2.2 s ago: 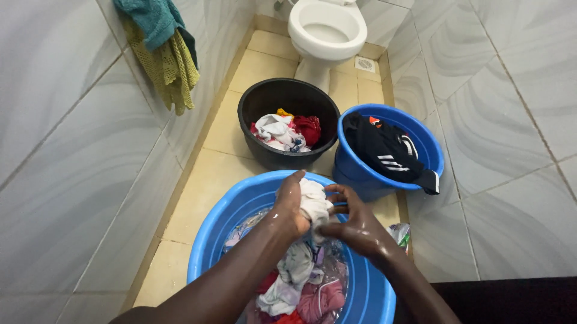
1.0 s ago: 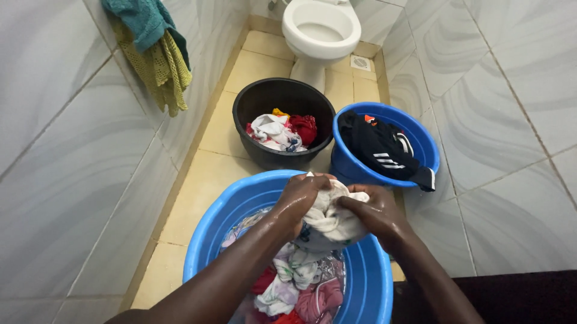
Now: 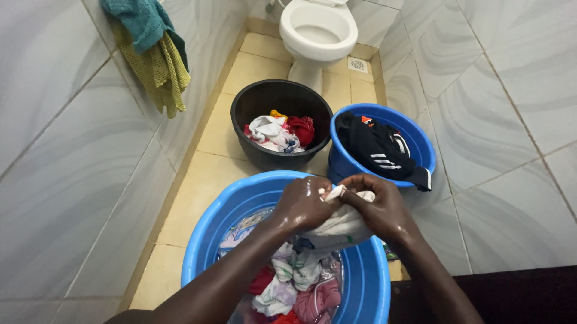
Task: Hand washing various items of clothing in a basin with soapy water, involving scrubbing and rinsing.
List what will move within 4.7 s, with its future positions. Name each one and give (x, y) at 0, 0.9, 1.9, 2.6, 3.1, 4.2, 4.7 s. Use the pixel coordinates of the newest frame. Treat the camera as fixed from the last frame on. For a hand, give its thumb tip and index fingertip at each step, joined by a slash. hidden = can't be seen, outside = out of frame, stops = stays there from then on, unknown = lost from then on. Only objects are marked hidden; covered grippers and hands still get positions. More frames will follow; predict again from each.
left hand: (343, 202)/(331, 208) (342, 190)/(337, 193) (358, 206)/(343, 218) (327, 210)/(333, 212) (329, 182)/(331, 194) (343, 193)/(346, 191) (327, 223)/(334, 189)
right hand: (340, 200)/(338, 187) (354, 196)/(352, 194) (353, 192)/(358, 190) (356, 222)/(339, 181) (336, 208)/(338, 193) (352, 199)/(352, 199) (373, 185)/(375, 179)

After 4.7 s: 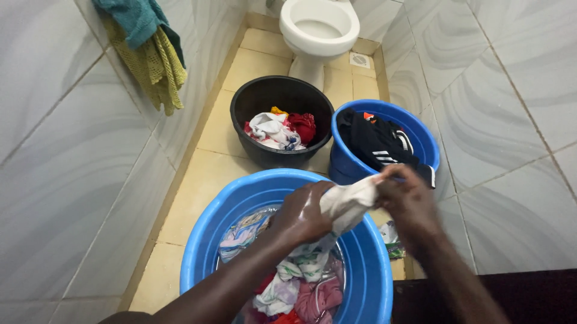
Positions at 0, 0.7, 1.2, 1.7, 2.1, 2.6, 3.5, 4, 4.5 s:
white garment with colorful print: (329, 221) (304, 249) (306, 258) (296, 266) (313, 248) (298, 257) (316, 252) (315, 262) (300, 254)
left hand: (329, 222)/(336, 188) (291, 216)/(281, 214) (304, 245)/(305, 230) (305, 235)/(293, 236) (336, 212)/(327, 219) (307, 208)/(317, 218) (309, 199)/(317, 207) (322, 218)/(311, 202) (293, 206)/(308, 212)
right hand: (376, 183)/(378, 178) (325, 226)/(321, 219) (313, 244)/(319, 237) (309, 239)/(312, 235) (328, 202)/(324, 211) (301, 237)/(303, 253) (324, 218)/(323, 218) (323, 211)/(317, 212) (308, 233)/(305, 225)

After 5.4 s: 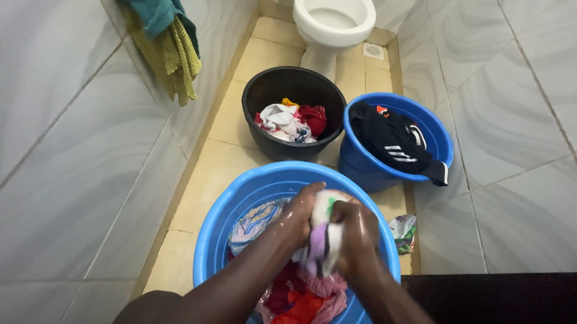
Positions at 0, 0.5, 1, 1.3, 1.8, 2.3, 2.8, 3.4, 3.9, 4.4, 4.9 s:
white garment with colorful print: (325, 234) (314, 209) (308, 233) (323, 221) (333, 219) (327, 227) (329, 219) (313, 221) (332, 224) (334, 219) (322, 237)
left hand: (318, 183)/(332, 199) (355, 206)/(340, 195) (317, 189)/(315, 195) (326, 196)/(319, 199) (339, 207)/(344, 196) (319, 222)/(322, 211) (350, 198)/(344, 210) (318, 182)/(315, 196) (334, 188)/(333, 203) (337, 198)/(323, 186) (333, 203)/(343, 209)
right hand: (329, 211)/(328, 202) (341, 198)/(340, 194) (294, 218)/(297, 208) (336, 185)/(335, 205) (345, 170)/(338, 177) (285, 217)/(287, 233) (340, 188)/(340, 193) (312, 196)/(319, 208) (324, 187)/(322, 194) (343, 182)/(342, 191) (333, 218)/(328, 208)

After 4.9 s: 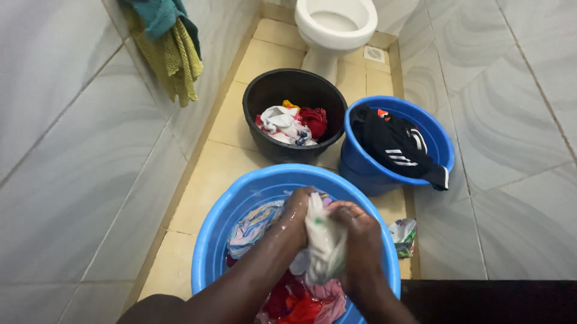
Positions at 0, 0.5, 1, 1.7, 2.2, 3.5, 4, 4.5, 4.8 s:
white garment with colorful print: (323, 238) (340, 221) (316, 229) (310, 248) (327, 229) (332, 216) (332, 225) (315, 241) (334, 224)
left hand: (334, 205)/(343, 211) (353, 213)/(348, 204) (317, 195)/(317, 196) (323, 193)/(328, 201) (338, 214)/(337, 214) (325, 186)/(315, 200) (332, 206)/(332, 214) (309, 190)/(316, 207) (335, 202)/(325, 196)
right hand: (334, 220)/(329, 210) (349, 198)/(340, 195) (321, 195)/(331, 204) (317, 189)/(318, 200) (338, 195)/(336, 214) (342, 201)/(342, 200) (347, 193)/(341, 215) (326, 230)/(326, 221) (347, 198)/(347, 210)

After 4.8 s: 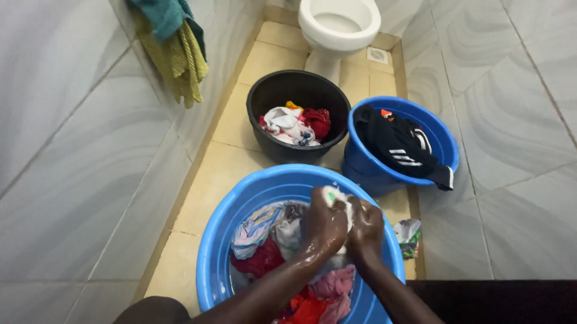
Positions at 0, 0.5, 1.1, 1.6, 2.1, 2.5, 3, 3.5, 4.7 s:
white garment with colorful print: (337, 225) (333, 228) (346, 215) (323, 237) (345, 223) (323, 237) (347, 216) (325, 239) (333, 220)
left hand: (338, 203)/(328, 197) (322, 190)/(327, 199) (355, 228)/(351, 216) (328, 206)/(324, 219) (358, 213)/(338, 223) (317, 188)/(330, 202) (363, 217)/(348, 204) (329, 197)/(335, 209) (340, 209)/(339, 209)
right hand: (350, 199)/(350, 211) (344, 225)/(341, 215) (348, 186)/(338, 184) (297, 247)/(300, 256) (361, 207)/(341, 210) (338, 214)/(330, 213) (347, 202)/(343, 195) (336, 205)/(330, 212) (348, 198)/(342, 193)

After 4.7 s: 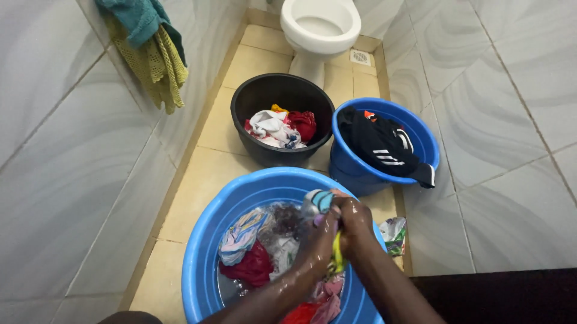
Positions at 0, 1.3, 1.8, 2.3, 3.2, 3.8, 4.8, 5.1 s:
white garment with colorful print: (325, 225) (310, 240) (313, 241) (314, 252) (317, 253) (324, 231) (328, 245) (316, 236)
left hand: (331, 214)/(331, 214) (324, 243)/(334, 230) (324, 212)/(322, 219) (306, 201)/(311, 210) (311, 204)/(318, 214) (333, 209)/(332, 211) (318, 198)/(332, 211) (320, 205)/(321, 210)
right hand: (340, 203)/(334, 198) (295, 225)/(296, 231) (311, 232)/(311, 234) (315, 223)/(314, 224) (318, 226)/(323, 237) (347, 215)/(341, 209) (336, 232)/(328, 236) (330, 204)/(325, 220)

